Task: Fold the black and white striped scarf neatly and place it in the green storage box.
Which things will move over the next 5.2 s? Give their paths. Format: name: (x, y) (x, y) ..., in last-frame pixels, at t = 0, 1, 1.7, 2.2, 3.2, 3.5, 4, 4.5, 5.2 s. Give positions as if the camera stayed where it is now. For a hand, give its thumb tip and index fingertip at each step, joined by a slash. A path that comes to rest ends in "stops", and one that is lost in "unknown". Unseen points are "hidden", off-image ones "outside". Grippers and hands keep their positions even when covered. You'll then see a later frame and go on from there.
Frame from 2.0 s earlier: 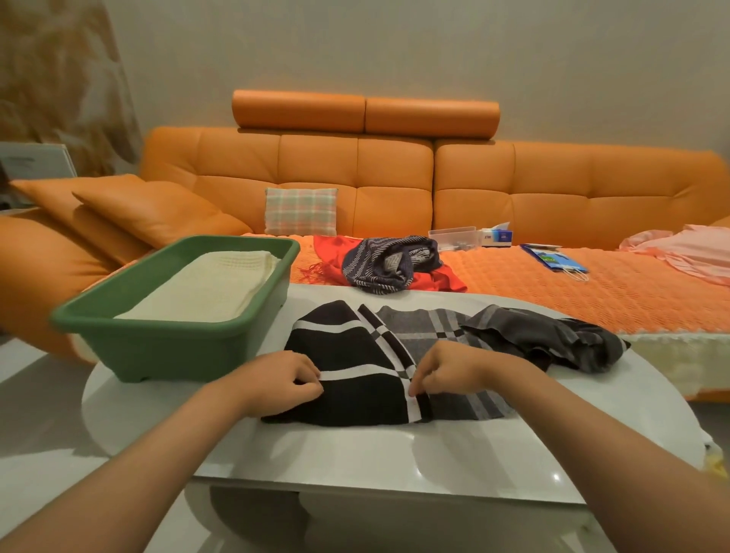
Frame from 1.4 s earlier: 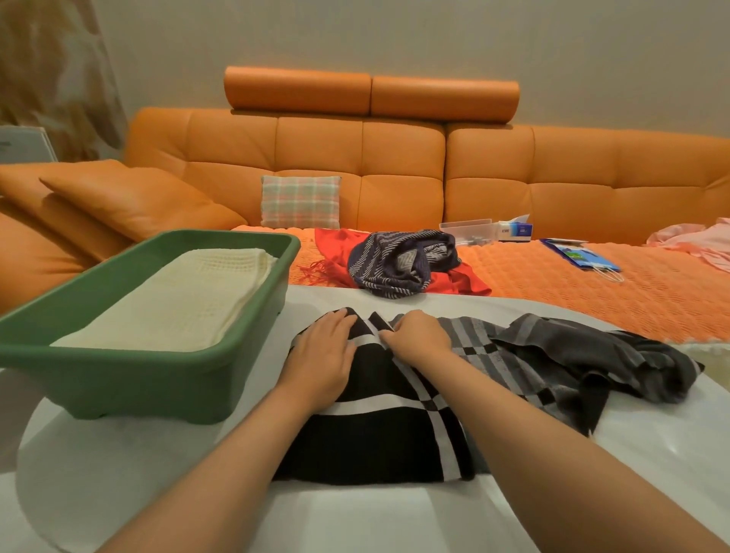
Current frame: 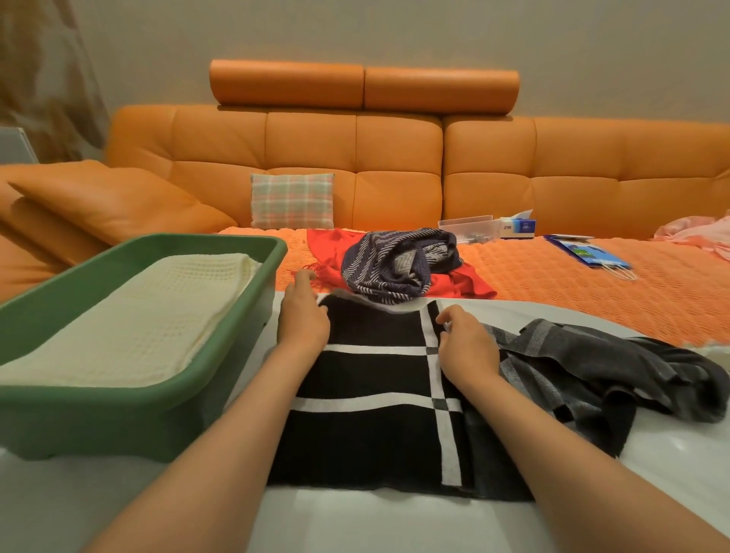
black, white and gray striped scarf: (451, 399) (468, 401) (478, 409) (481, 402) (457, 405) (451, 403) (456, 401) (460, 381) (462, 415)
left hand: (320, 306)/(315, 276) (396, 350)/(407, 333) (397, 384)/(393, 351) (402, 357)/(409, 340) (332, 333)/(335, 320) (327, 333)/(331, 317) (344, 338)/(347, 334) (373, 477)/(360, 390) (317, 433)/(347, 449)
right hand: (450, 330)/(441, 320) (438, 337)/(420, 316) (410, 377)/(425, 385) (429, 340)/(429, 342) (439, 323)/(450, 330) (448, 313)/(455, 318) (439, 336)/(435, 331) (450, 454)/(434, 444) (483, 411)/(444, 356)

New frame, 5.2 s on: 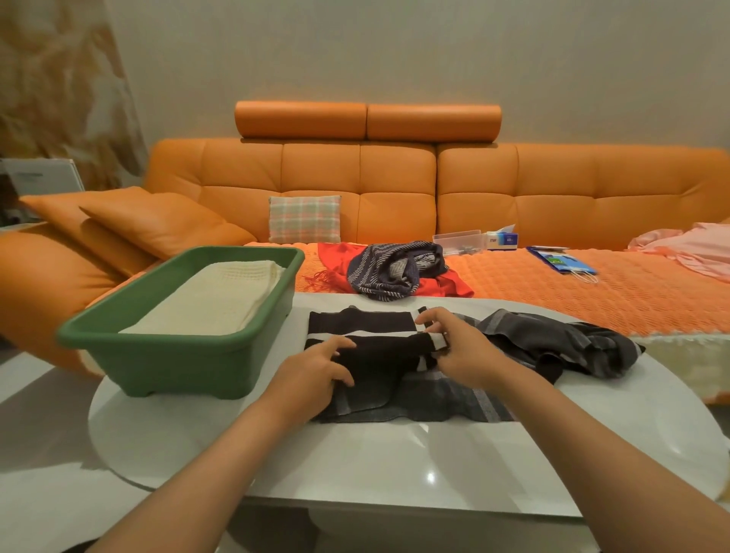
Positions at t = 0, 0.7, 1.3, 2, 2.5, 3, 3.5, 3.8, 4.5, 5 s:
black, white and gray striped scarf: (428, 365) (432, 364) (429, 371) (441, 374) (413, 368) (426, 371) (429, 376) (465, 394) (466, 389) (466, 379)
left hand: (329, 379)/(349, 389) (334, 390)/(329, 400) (336, 397)/(324, 426) (420, 353)/(411, 346) (534, 380)/(516, 364) (545, 347)/(549, 358) (557, 343)/(562, 355) (518, 343)/(532, 347) (514, 353)/(509, 364) (517, 306)/(519, 308)
right hand: (443, 364)/(416, 326) (454, 386)/(437, 383) (419, 393)/(446, 416) (497, 344)/(479, 336) (599, 301)/(586, 283) (571, 352)/(538, 335) (597, 334)/(587, 342) (568, 344)/(571, 304) (610, 343)/(625, 371) (612, 317)/(599, 307)

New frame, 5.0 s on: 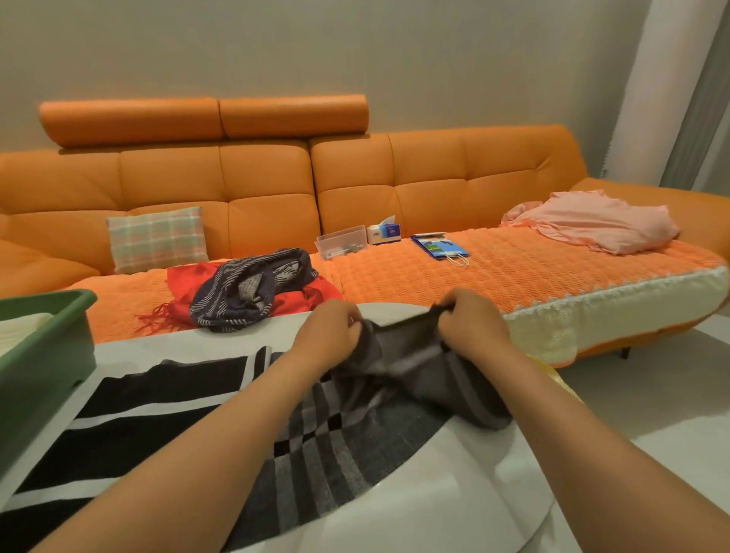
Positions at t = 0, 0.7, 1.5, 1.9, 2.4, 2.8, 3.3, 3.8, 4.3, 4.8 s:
black, white and gray striped scarf: (302, 422) (245, 421) (282, 433) (247, 439) (267, 422) (257, 436) (241, 497) (285, 453) (292, 443) (300, 435)
left hand: (355, 319)/(360, 319) (331, 368)/(330, 355) (258, 397)/(254, 367) (202, 413)/(203, 377) (9, 518)/(39, 499) outside/(8, 488) (115, 347)/(104, 367) (244, 445)/(256, 414) (198, 397)/(209, 383) (199, 403)/(200, 376)
right hand: (449, 315)/(438, 304) (367, 412)/(362, 355) (307, 430)/(314, 386) (241, 433)/(245, 383) (204, 475)/(226, 419) (190, 486)/(217, 430) (205, 420)/(188, 405) (295, 428)/(315, 383) (290, 380)/(289, 349) (312, 371)/(317, 355)

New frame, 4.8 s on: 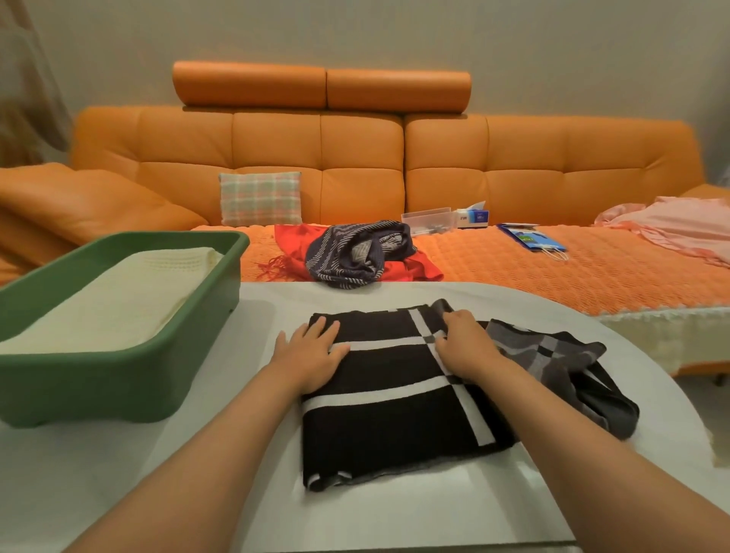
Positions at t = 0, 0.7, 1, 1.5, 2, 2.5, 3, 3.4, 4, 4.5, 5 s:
black, white and gray striped scarf: (428, 388) (384, 372) (411, 373) (419, 365) (396, 371) (408, 383) (414, 369) (382, 357) (413, 372) (396, 374) (373, 368)
left hand: (344, 343)/(337, 321) (320, 365)/(313, 333) (408, 368)/(415, 336) (422, 380)/(415, 370) (384, 426)/(394, 377) (459, 319)/(466, 310) (446, 296)/(452, 292) (542, 359)/(540, 345) (606, 405)/(608, 384) (531, 380)/(546, 387) (470, 371)/(476, 356)
right hand: (442, 333)/(442, 320) (468, 371)/(444, 348) (506, 387)/(468, 344) (505, 334)/(497, 319) (544, 360)/(522, 336) (526, 352)/(538, 360) (540, 312)/(536, 285) (609, 320)/(597, 322) (603, 371)/(574, 373) (552, 370)/(524, 340) (491, 358)/(485, 327)

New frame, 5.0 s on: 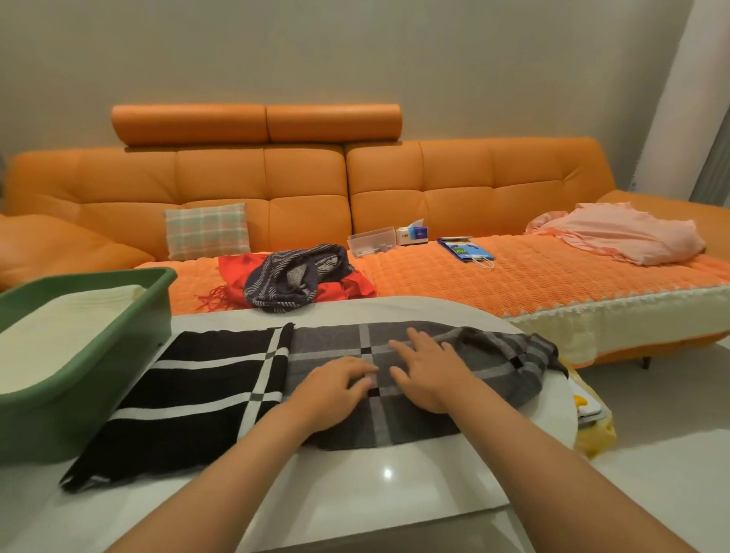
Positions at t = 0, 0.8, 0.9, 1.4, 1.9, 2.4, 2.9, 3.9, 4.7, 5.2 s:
black, white and gray striped scarf: (285, 385) (327, 371) (320, 377) (296, 395) (290, 392) (317, 394) (316, 382) (388, 389) (288, 390) (267, 384)
left hand: (372, 378)/(381, 363) (164, 414)/(165, 403) (170, 422)/(172, 398) (267, 439)/(278, 404) (238, 377)/(245, 375) (239, 407)/(244, 373) (130, 421)/(133, 432) (376, 389)/(382, 373) (264, 396)/(228, 383) (353, 435)/(343, 417)
right hand: (393, 364)/(392, 336) (278, 427)/(272, 382) (253, 443)/(239, 396) (282, 348)/(284, 331) (276, 326)/(264, 322) (264, 367)/(264, 343) (239, 413)/(247, 378) (392, 361)/(413, 346) (302, 399)/(295, 372) (393, 377)/(379, 375)

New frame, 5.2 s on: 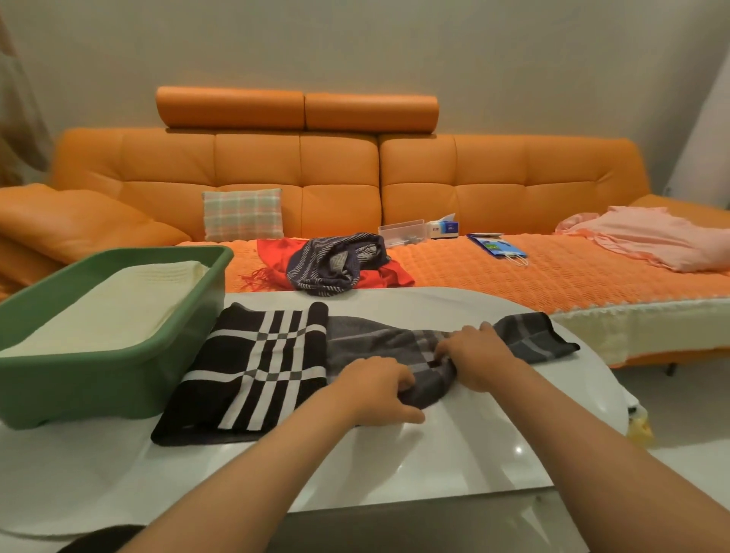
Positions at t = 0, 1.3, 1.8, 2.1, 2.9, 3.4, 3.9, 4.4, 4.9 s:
black, white and gray striped scarf: (331, 359) (328, 355) (319, 357) (324, 364) (358, 356) (336, 352) (336, 353) (369, 360) (358, 361)
left hand: (420, 411)/(405, 394) (404, 373)/(407, 369) (420, 371)/(426, 365) (432, 345)/(430, 349) (504, 344)/(496, 337) (420, 325)/(428, 311) (452, 344)/(454, 322) (525, 370)/(532, 376) (470, 372)/(452, 338)
right hand: (449, 361)/(434, 359) (458, 380)/(474, 387) (448, 358)/(451, 350) (499, 312)/(498, 317) (529, 348)/(511, 330) (523, 349)/(511, 335) (525, 345)/(516, 343) (547, 353)/(535, 347) (532, 363)/(542, 343)

